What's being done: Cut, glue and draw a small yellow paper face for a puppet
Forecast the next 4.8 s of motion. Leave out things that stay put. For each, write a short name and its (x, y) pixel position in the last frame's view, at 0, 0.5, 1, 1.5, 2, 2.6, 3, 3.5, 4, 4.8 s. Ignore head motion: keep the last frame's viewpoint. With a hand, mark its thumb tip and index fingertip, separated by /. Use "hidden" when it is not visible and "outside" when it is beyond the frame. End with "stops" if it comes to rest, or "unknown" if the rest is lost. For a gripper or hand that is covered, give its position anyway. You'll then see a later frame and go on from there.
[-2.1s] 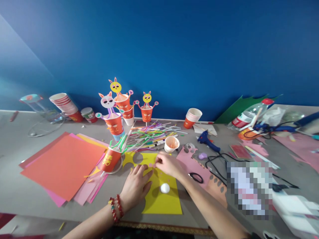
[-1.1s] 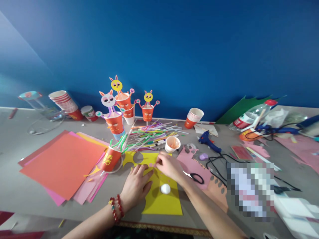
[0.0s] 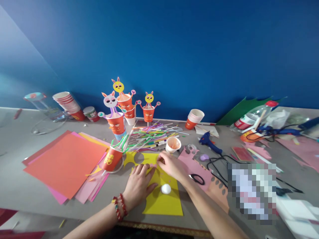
white glue stick: (166, 189) (166, 189) (166, 189) (166, 189) (165, 188) (160, 175) (166, 183) (168, 184) (170, 183) (201, 142)
purple glue stick cap: (204, 157) (204, 157) (204, 157) (204, 157) (204, 157) (204, 158) (198, 160) (178, 176) (178, 177) (212, 138)
left hand: (155, 183)/(156, 168) (155, 183)/(156, 168) (157, 186)/(159, 164) (156, 183)/(156, 159) (156, 189)/(159, 165) (160, 181)/(161, 177) (164, 188)/(165, 185) (165, 189)/(165, 185) (165, 188)/(164, 187) (164, 194)/(167, 193)
right hand: (159, 162)/(158, 162) (159, 163)/(157, 163) (166, 162)/(164, 165) (183, 172)/(181, 175) (167, 194)/(165, 188) (198, 162)/(196, 157) (200, 160)/(196, 157) (181, 173)/(176, 169) (179, 179)/(176, 171) (208, 140)/(209, 131)

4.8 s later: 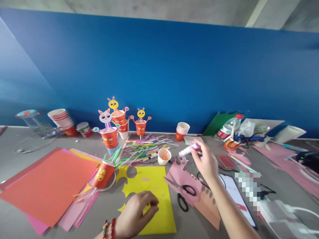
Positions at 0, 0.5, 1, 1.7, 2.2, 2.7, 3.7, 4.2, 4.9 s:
white glue stick: (186, 151) (181, 148) stops
purple glue stick cap: (195, 147) (183, 143) stops
white marker pen: (151, 156) (151, 156) (151, 156) (153, 153) (176, 171) (169, 189) (172, 195) (168, 183) (157, 178)
left hand: (156, 207)/(159, 205) (145, 218)/(147, 225) (144, 193)/(145, 199) (154, 153)/(152, 149) (161, 172)/(161, 171) (153, 198)/(151, 200) (139, 209)/(139, 208) (144, 215)/(143, 211) (149, 218)/(145, 208)
right hand: (192, 149)/(192, 141) (181, 145)/(183, 135) (180, 147)/(184, 136) (193, 158)/(199, 145) (166, 173)/(164, 171) (155, 186)/(157, 196) (158, 189)/(153, 184) (157, 179)/(155, 179) (149, 179)/(151, 183)

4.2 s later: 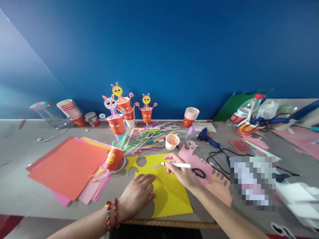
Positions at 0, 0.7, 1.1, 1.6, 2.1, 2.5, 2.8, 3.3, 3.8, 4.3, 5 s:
white marker pen: (177, 165) (166, 160) stops
right hand: (166, 161)/(163, 162) (158, 162)/(160, 166) (158, 163)/(160, 167) (158, 164)/(159, 167) (158, 164)/(159, 167) (158, 164)/(159, 168) (158, 164)/(160, 167) stops

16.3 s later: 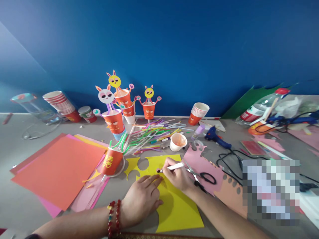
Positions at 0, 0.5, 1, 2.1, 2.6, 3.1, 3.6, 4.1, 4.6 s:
white marker pen: (173, 167) (175, 166) (179, 162) (180, 168) stops
right hand: (164, 165)/(167, 172) (164, 164)/(167, 171) (168, 162)/(171, 167) (170, 166)/(173, 173) stops

